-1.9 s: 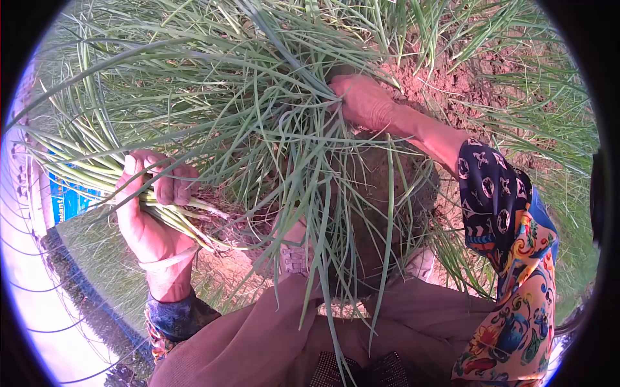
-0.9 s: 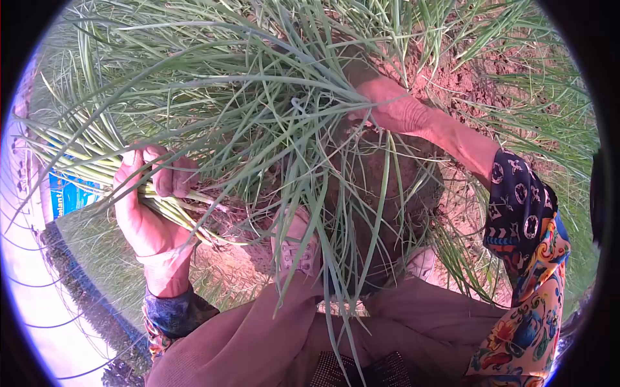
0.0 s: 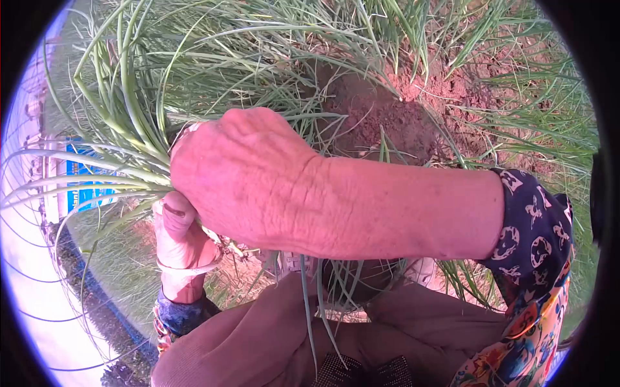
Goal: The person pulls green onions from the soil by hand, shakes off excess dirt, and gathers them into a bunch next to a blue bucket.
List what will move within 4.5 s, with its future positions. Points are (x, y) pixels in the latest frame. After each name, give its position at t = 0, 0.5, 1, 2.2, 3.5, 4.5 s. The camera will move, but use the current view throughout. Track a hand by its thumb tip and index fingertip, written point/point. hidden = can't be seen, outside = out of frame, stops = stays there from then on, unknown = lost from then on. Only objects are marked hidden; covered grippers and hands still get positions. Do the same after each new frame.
bunch of green onions: (163, 174) (76, 258) hidden hidden hidden hidden
left hand: (156, 202)/(185, 153) (71, 244)/(73, 238) (164, 206)/(162, 204) (301, 153)/(296, 154) (296, 150)/(300, 152) (301, 163)/(297, 159)
right hand: (216, 179)/(232, 167) (162, 144)/(168, 119) (392, 110)/(393, 123) (352, 149)/(345, 141) (331, 162)/(322, 150) (338, 149)/(327, 139)

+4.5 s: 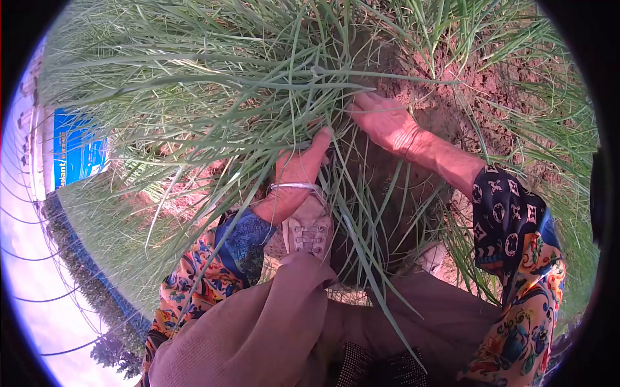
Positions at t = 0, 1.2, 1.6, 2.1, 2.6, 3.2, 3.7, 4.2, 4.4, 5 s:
bunch of green onions: hidden hidden hidden hidden hidden hidden hidden (335, 95) (359, 81) (191, 163)
left hand: (329, 132)/(322, 127) (321, 148)/(312, 133) (319, 164)/(310, 134) (319, 159)/(312, 137) (319, 150)/(310, 142) (321, 149)/(310, 131) (321, 149)/(314, 143) (320, 151)/(312, 148) (331, 214)/(324, 184) (187, 159)/(233, 127)
right hand: (365, 121)/(355, 110) (344, 128)/(329, 111) (358, 132)/(348, 114) (356, 99)/(353, 83) (360, 98)/(356, 83) (356, 98)/(347, 86) (358, 74)/(353, 59) (356, 85)/(361, 84) (370, 83)/(393, 94) (353, 150)/(350, 157)

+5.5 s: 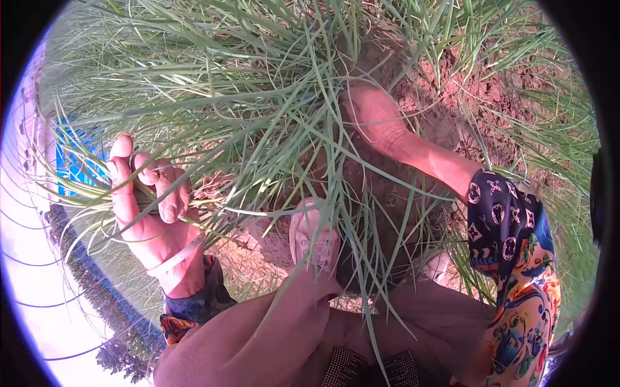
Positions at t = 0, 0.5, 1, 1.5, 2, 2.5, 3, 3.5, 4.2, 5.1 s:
bunch of green onions: (136, 193) (134, 201) (137, 196) (142, 193) (145, 188) (145, 183) (145, 185) (142, 180) stops
left hand: (105, 174)/(120, 134) (110, 171)/(130, 128) (115, 162)/(135, 127) (118, 164)/(141, 129) (121, 159)/(148, 125) (123, 151)/(147, 120) (126, 152)/(148, 120) (125, 150)/(148, 122) (132, 149)/(155, 121) (131, 150)/(157, 121)
right hand: (350, 105)/(349, 102) (344, 105)/(345, 98) (348, 103)/(351, 97) (332, 99)/(334, 90) (332, 129)/(329, 122) (321, 114)/(318, 103) (320, 110)/(322, 99) (316, 108)/(319, 99) (311, 113)/(315, 99) (294, 105)/(306, 96)

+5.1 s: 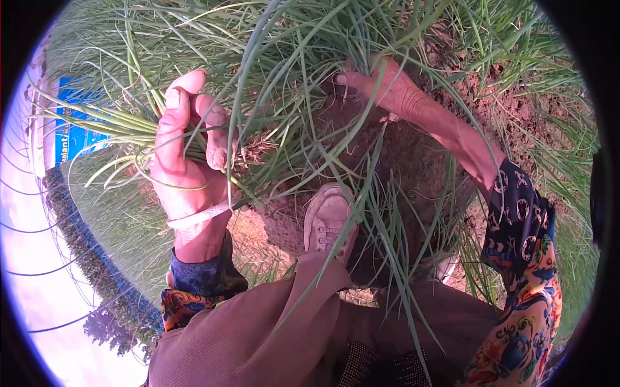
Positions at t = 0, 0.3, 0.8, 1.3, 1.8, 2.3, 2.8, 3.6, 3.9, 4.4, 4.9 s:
bunch of green onions: (172, 137) (172, 138) (176, 125) (52, 228) (142, 157) (142, 157) (142, 157) (142, 157) (142, 157) (142, 157) hidden
left hand: (165, 98)/(201, 70) (169, 101)/(204, 70) (185, 104)/(219, 65) (41, 205)/(49, 184) (139, 175)/(134, 177) (260, 162)/(260, 152) (285, 144)/(287, 129) (288, 128)/(287, 122) (309, 134)/(314, 128) (323, 132)/(327, 126) (310, 138)/(315, 131)
right hand: (341, 83)/(351, 77) (328, 110)/(340, 96) (266, 97)/(274, 91) (274, 111)/(278, 71) (462, 79)/(448, 56) (504, 253)/(504, 236) (485, 229)/(485, 216) (476, 238)/(481, 222) (441, 220)/(442, 198) (393, 133)/(384, 116) (406, 90)/(397, 69)

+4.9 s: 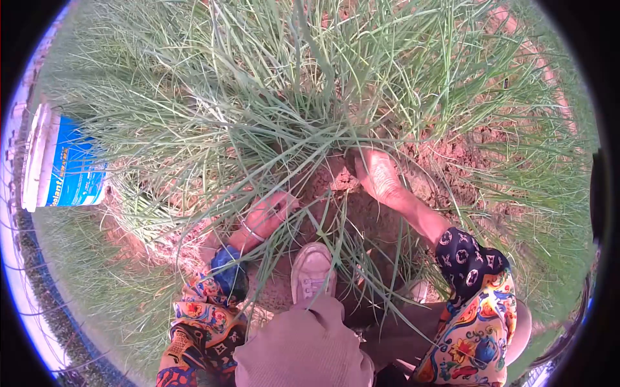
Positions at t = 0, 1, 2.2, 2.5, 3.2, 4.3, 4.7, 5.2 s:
bunch of green onions: hidden hidden hidden hidden hidden (336, 119) (355, 118) (362, 111)
left hand: (290, 208)/(293, 202) (272, 203)/(268, 198) (268, 204)/(265, 195) (271, 204)/(269, 193) (274, 206)/(272, 197) (272, 206)/(269, 197) (273, 204)/(271, 195) (266, 201)/(266, 197)
right hand: (360, 161)/(352, 147) (342, 141)/(341, 135) (334, 151)/(336, 142) (343, 140)/(348, 135) (348, 131)/(349, 127) (336, 128)/(335, 119) (350, 124)/(348, 116) (348, 110)/(348, 111)

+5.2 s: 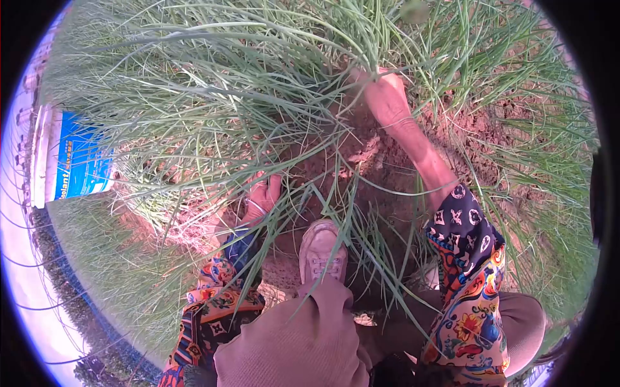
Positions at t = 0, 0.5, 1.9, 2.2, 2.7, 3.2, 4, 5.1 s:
bunch of green onions: (371, 74) (198, 225) (170, 281) (189, 268) (243, 240) (214, 244) (258, 228) (256, 240)
left hand: (273, 174)/(273, 169) (214, 231)/(225, 177) (178, 258)/(197, 249) (190, 249)/(211, 242) (265, 252)/(277, 192) (224, 228)/(258, 218) (298, 212)/(311, 173) (240, 221)/(232, 196)
right hand: (355, 72)/(356, 73) (247, 215)/(246, 189) (399, 85)/(409, 84) (436, 77)/(429, 86) (286, 226)/(301, 200) (415, 104)/(423, 108) (369, 148)/(378, 142) (434, 100)/(438, 84)

